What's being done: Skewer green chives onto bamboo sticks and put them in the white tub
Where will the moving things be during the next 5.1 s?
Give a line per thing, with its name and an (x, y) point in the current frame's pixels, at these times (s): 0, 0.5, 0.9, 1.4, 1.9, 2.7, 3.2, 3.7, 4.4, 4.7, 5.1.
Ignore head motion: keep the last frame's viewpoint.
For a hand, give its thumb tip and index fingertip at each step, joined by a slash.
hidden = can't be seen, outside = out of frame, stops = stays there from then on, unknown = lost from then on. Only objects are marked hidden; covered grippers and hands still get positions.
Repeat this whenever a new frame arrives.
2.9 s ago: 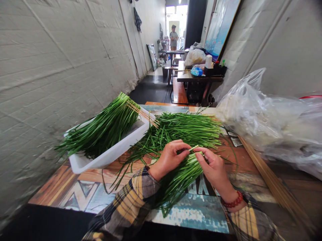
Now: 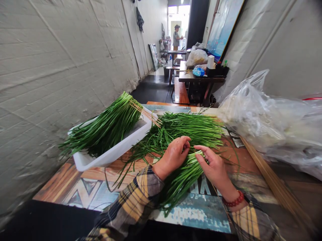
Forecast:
left hand: (187, 148)/(191, 142) (190, 150)/(192, 136) (188, 150)/(189, 151) (190, 149)/(192, 149) (192, 149)/(192, 153) (192, 148)/(192, 152) (192, 150)/(193, 154) (194, 153)/(194, 157) (177, 138)/(179, 136) (187, 150)/(189, 147) (184, 145)/(186, 148)
right hand: (197, 154)/(195, 148) (196, 154)/(192, 149) (198, 154)/(195, 150) (199, 153)/(196, 148) (197, 154)/(195, 147) (198, 154)/(194, 147) (198, 154)/(195, 148) (198, 154)/(196, 152) stops

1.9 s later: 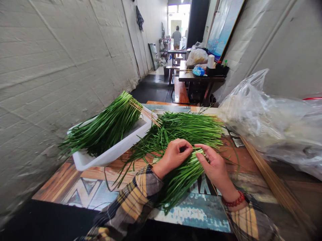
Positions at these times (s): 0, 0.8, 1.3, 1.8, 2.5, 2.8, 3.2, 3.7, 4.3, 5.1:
left hand: (192, 148)/(192, 152) (191, 148)/(192, 152) (192, 149)/(193, 153) (193, 152)/(194, 157) (177, 138)/(179, 135) (187, 150)/(189, 147) (184, 144)/(186, 148) (190, 148)/(192, 149) (191, 148)/(193, 152) (192, 148)/(193, 152)
right hand: (197, 153)/(195, 147) (198, 154)/(194, 146) (198, 153)/(195, 148) (198, 154)/(196, 152) (198, 155)/(196, 153) (197, 155)/(195, 155) (197, 155)/(195, 154) (197, 152)/(195, 151) stops

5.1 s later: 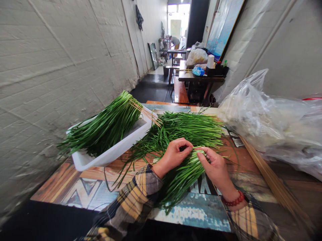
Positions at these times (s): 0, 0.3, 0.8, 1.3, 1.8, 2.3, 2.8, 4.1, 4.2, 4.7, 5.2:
bamboo skewer threaded with green chives: (187, 169) (187, 170) (188, 170) (188, 170) (188, 170) (188, 170) (188, 168) (177, 169) (176, 171) (184, 181) (188, 179)
left hand: (192, 148)/(194, 151) (193, 147)/(193, 152) (192, 147)/(193, 151) (193, 148)/(193, 152) (193, 148)/(194, 153) (194, 150)/(194, 155) (196, 150)/(195, 156) (158, 121)/(170, 101) (175, 132)/(185, 108) (202, 157)/(202, 158) (189, 157)/(192, 147)
right hand: (198, 153)/(195, 151) (198, 153)/(194, 151) (198, 154)/(194, 150) (198, 154)/(195, 151) (198, 153)/(198, 146) (198, 153)/(198, 150) (203, 152)/(196, 145) (222, 158)/(211, 160) (220, 155)/(212, 157) (216, 163)/(208, 161) (218, 165)/(212, 166)

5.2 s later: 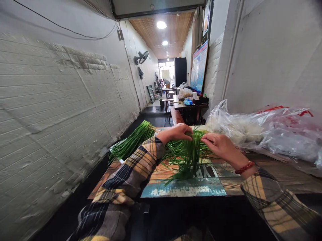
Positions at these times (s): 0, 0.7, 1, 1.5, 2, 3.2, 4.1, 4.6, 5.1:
bamboo skewer threaded with green chives: (193, 151) (193, 151) (192, 151) (191, 149) (192, 149) (202, 139) (195, 136) (193, 164) (194, 174)
left hand: (191, 140)/(192, 137) (185, 140)/(186, 138) (188, 140)/(187, 140) (185, 136)/(186, 134) (191, 139)/(189, 144) (173, 143)/(175, 139) (188, 139)/(188, 124) (184, 171)/(189, 160) (190, 158)/(195, 160)
right hand: (202, 139)/(202, 143) (202, 140)/(202, 145) (202, 141)/(202, 145) (204, 138)/(203, 142) (202, 142)/(203, 147) (212, 126)/(213, 127) (204, 124)/(202, 124) (207, 157)/(204, 157) (206, 168)/(204, 169)

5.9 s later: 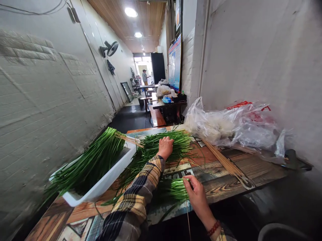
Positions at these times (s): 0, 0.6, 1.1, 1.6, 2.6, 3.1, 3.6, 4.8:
bamboo skewer threaded with green chives: (174, 189) (174, 190) (171, 179) (167, 166) (169, 169) stops
left hand: (172, 146)/(173, 144) (173, 145)/(176, 143) (167, 159)/(170, 157) (165, 156)/(166, 151) (168, 157)/(168, 158) (162, 150)/(163, 152) (167, 154)/(169, 155) (168, 155)/(169, 156)
right hand: (184, 180)/(182, 181) (185, 180)/(183, 181) (179, 168)/(177, 169) (170, 154)/(169, 156) (172, 155)/(171, 158) stops

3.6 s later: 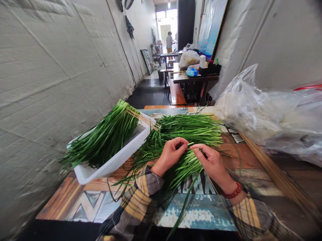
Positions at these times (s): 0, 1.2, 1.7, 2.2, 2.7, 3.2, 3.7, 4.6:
left hand: (188, 146)/(189, 147) (189, 147)/(191, 149) (188, 147)/(190, 149) (189, 147)/(191, 150) (188, 147)/(190, 149) (191, 150)/(192, 153) (181, 144)/(184, 143) (187, 147)/(191, 148)
right hand: (195, 151)/(191, 150) (195, 151)/(190, 149) (195, 151)/(190, 149) (195, 151)/(191, 149) (195, 151)/(194, 141) (196, 150)/(195, 148) (194, 153)/(196, 153) (195, 152)/(192, 151)

